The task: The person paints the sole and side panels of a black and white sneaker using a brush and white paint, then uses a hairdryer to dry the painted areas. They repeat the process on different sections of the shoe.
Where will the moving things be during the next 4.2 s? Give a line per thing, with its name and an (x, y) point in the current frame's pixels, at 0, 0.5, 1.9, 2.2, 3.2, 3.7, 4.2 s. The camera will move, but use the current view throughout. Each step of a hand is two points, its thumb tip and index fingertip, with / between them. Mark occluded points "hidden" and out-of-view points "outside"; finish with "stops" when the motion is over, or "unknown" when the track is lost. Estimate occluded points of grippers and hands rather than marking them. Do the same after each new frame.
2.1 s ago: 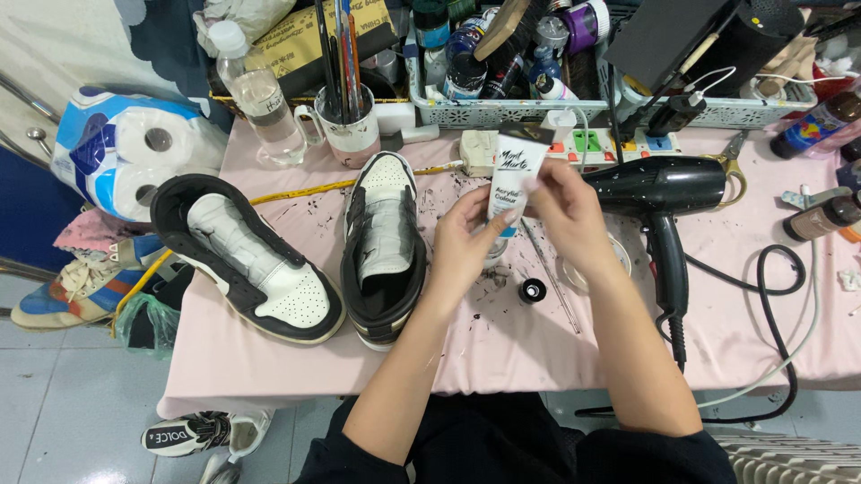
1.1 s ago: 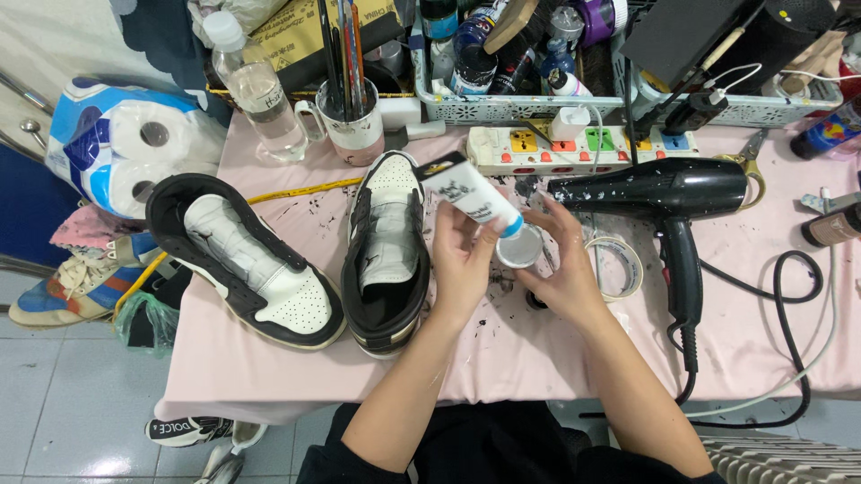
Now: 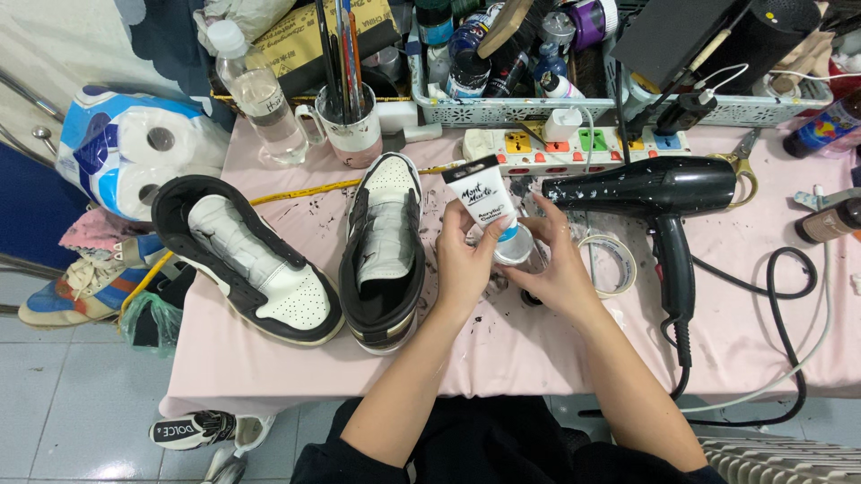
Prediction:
white acrylic paint tube: (484, 198) (466, 187) (453, 213) stops
black paint tube cap: (530, 297) (530, 297) (526, 220) (532, 224) (534, 280) (550, 262) (527, 221)
left hand: (505, 219)/(481, 200) (495, 216)/(474, 199) (492, 223)/(466, 201) (497, 224)/(472, 204) (489, 221)/(455, 198) (487, 221)/(459, 205) (494, 225)/(463, 203)
right hand: (503, 272)/(539, 195) (507, 280)/(543, 198) (525, 244)/(526, 206) (545, 221)/(536, 210) (534, 305)/(551, 271) (542, 279)/(555, 249) (522, 243)/(520, 203)

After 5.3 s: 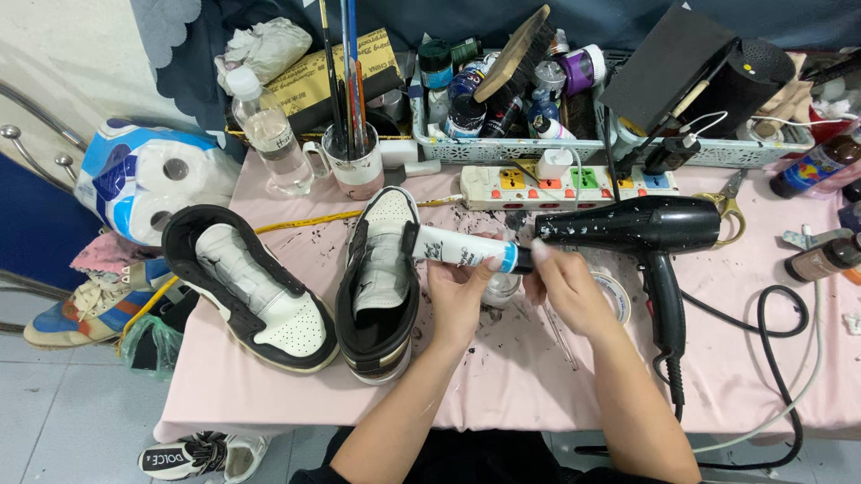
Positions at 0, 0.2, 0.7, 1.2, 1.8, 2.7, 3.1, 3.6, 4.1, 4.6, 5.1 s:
white acrylic paint tube: (461, 249) (457, 248) (463, 249) (469, 250) (642, 176) (566, 82) stops
black paint tube cap: (525, 258) (523, 256) (525, 269) (525, 272) (567, 190) (578, 141) (582, 122) stops
small clear plastic paint cup: (502, 286) (502, 286) (502, 286) (502, 286) (502, 286) (502, 286) (487, 264) (355, 183) (331, 182) (345, 184) (346, 190)
black paintbrush with wooden end: (331, 74) (331, 74) (331, 74) (331, 74) (331, 74) (331, 74) (331, 74) (331, 74) (336, 54) (368, 21) (387, 29)
left hand: (498, 259)/(473, 238) (493, 258)/(464, 238) (501, 261)/(480, 237) (502, 264)/(498, 246) (539, 267)/(521, 199) (343, 205)/(331, 182) (365, 207)/(358, 175) (355, 216)/(329, 159) (339, 205)/(299, 161) (347, 207)/(311, 167) (348, 205)/(320, 166)
right hand: (534, 266)/(528, 258) (528, 271)/(525, 253) (527, 264)/(514, 268) (535, 250)/(518, 288) (677, 174)/(685, 176) (550, 169)/(570, 125) (478, 292)/(478, 210) (394, 186)/(388, 118) (331, 110)/(358, 111) (344, 67)/(354, 59) (356, 74)/(364, 66)

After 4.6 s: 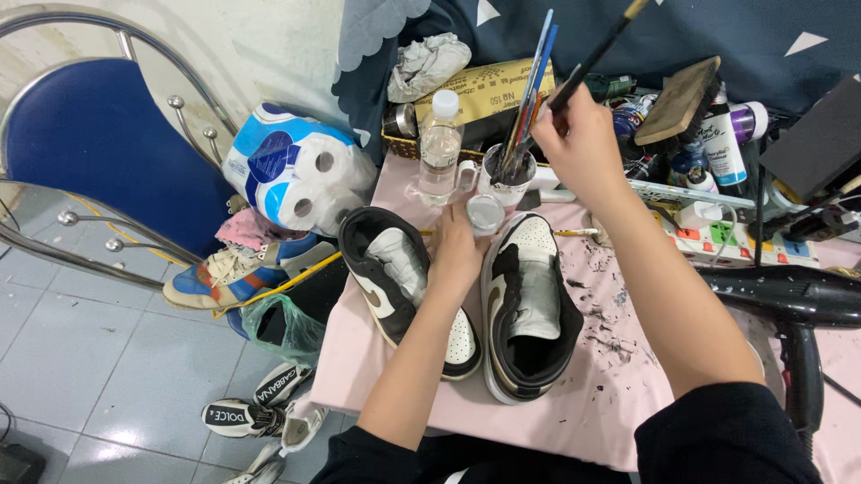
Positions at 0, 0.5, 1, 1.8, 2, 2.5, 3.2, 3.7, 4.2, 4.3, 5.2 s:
small clear plastic paint cup: (484, 214) (486, 220) (486, 220) (481, 215) (482, 217) (481, 217) (488, 214) (497, 218) (506, 215) (515, 213) (645, 311)
black paintbrush with wooden end: (579, 78) (593, 88) (599, 94) (541, 109) (576, 90) (589, 91) (565, 106) (562, 107) (558, 121) stops
left hand: (488, 237)/(462, 194) (491, 235)/(475, 196) (486, 238)/(475, 199) (486, 236)/(468, 194) (487, 236)/(466, 186) (486, 237)/(470, 192) (491, 235)/(471, 189) (500, 229)/(487, 191) (507, 238)/(489, 195) (525, 240)/(500, 197) (615, 327)/(627, 282)
right hand: (543, 116)/(554, 110) (550, 123)/(560, 117) (556, 121)/(570, 121) (511, 138)/(522, 136) (539, 118)/(550, 119) (547, 120)/(558, 118) (529, 140)/(538, 139) (530, 134)/(545, 137) (564, 167)/(580, 157) (644, 173)/(657, 162) outside

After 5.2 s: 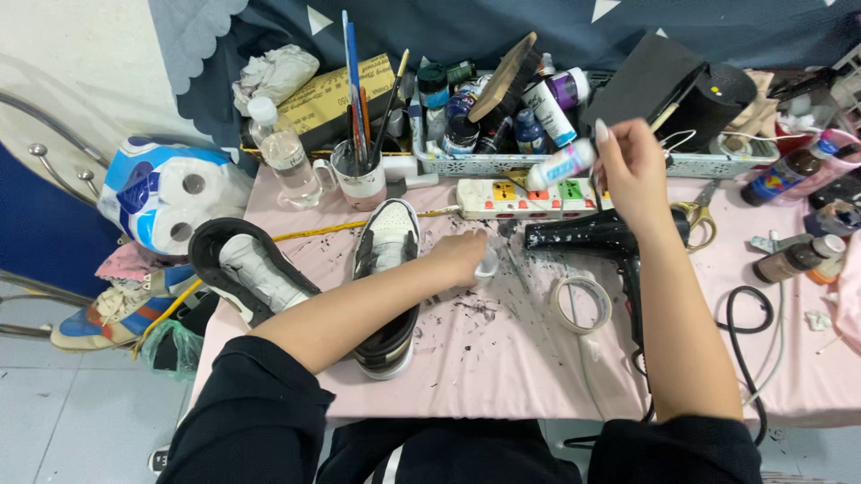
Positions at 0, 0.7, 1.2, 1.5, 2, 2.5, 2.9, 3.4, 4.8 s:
small white bottle with pink and blue label: (562, 165) (521, 274) (516, 266) (504, 272) (510, 313) (505, 335) (482, 328) (453, 237) (452, 238)
small black bottle cap: hidden (541, 245) hidden hidden hidden (534, 320) (518, 302) (529, 241) (524, 245)
left hand: (472, 283)/(478, 241) (526, 308)/(525, 269) (502, 282)/(508, 250) (517, 292)/(504, 265) (527, 337)/(526, 320) (515, 356)/(518, 344) (496, 342)/(494, 342) (440, 255)/(449, 223) (445, 233)/(453, 230)
right hand: (600, 132)/(604, 140) (558, 256)/(538, 238) (535, 239)/(550, 262) (511, 233)/(535, 254) (510, 278)/(529, 285) (530, 321)/(534, 302) (522, 306)/(520, 293) (531, 248)/(531, 232) (524, 260)/(526, 243)

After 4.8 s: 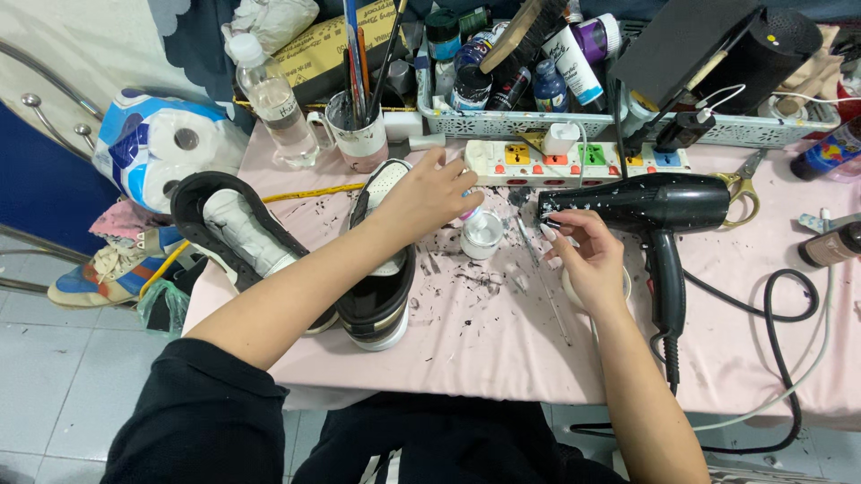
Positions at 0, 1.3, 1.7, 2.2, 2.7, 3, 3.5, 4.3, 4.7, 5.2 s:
small white bottle with pink and blue label: (465, 210) (461, 210) (459, 209) (461, 206) (458, 207) (456, 202) (460, 200) (468, 214) (465, 246) (501, 301)
small black bottle cap: (550, 222) (531, 233) (532, 233) (532, 232) (530, 235) (530, 234) (510, 227) (508, 212) (506, 246) (534, 294)
left hand: (459, 204)/(468, 201) (451, 199)/(463, 196) (455, 198)/(464, 195) (453, 198)/(465, 195) (448, 197)/(464, 194) (443, 205)/(457, 186) (458, 223)/(457, 189) (465, 240)/(470, 204) (469, 274)/(468, 250) (507, 328)/(502, 319)
right hand: (549, 238)/(553, 219) (535, 251)/(535, 227) (537, 250)/(536, 227) (535, 250)/(536, 226) (534, 251)/(535, 227) (535, 251)/(536, 226) (517, 244)/(518, 225) (512, 228)/(508, 203) (515, 259)/(505, 231) (538, 286)/(538, 281)

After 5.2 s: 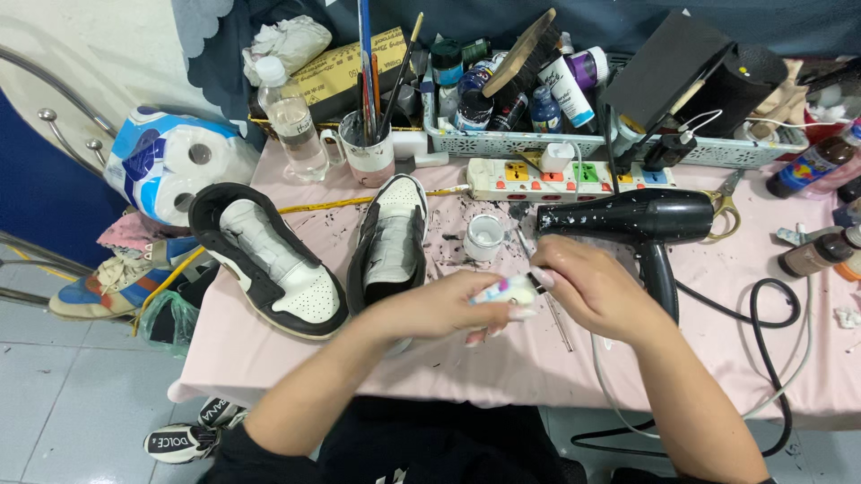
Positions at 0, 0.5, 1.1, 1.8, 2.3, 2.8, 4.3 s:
small clear plastic paint cup: (484, 235) (484, 235) (489, 236) (469, 222) (329, 155) (331, 143) (339, 163)
black paintbrush with wooden end: (401, 74) (401, 74) (401, 74) (401, 74) (401, 74) (408, 63) (378, 36)
small white bottle with pink and blue label: (507, 292) (554, 249) (553, 113) (536, 114) stops
small black bottle cap: (540, 281) hidden hidden hidden (563, 104) stops
left hand: (515, 312)/(509, 308) (560, 274)/(543, 242) (525, 274)/(455, 223) (480, 254)/(445, 184) (347, 171)/(302, 122) (351, 167)/(310, 126) (355, 179)/(310, 135)
right hand: (544, 272)/(543, 270) (582, 203)/(575, 224) (577, 77)/(595, 99) (545, 100)/(550, 98) (400, 93)/(405, 85) (391, 87)/(409, 89) (361, 69)/(372, 71)

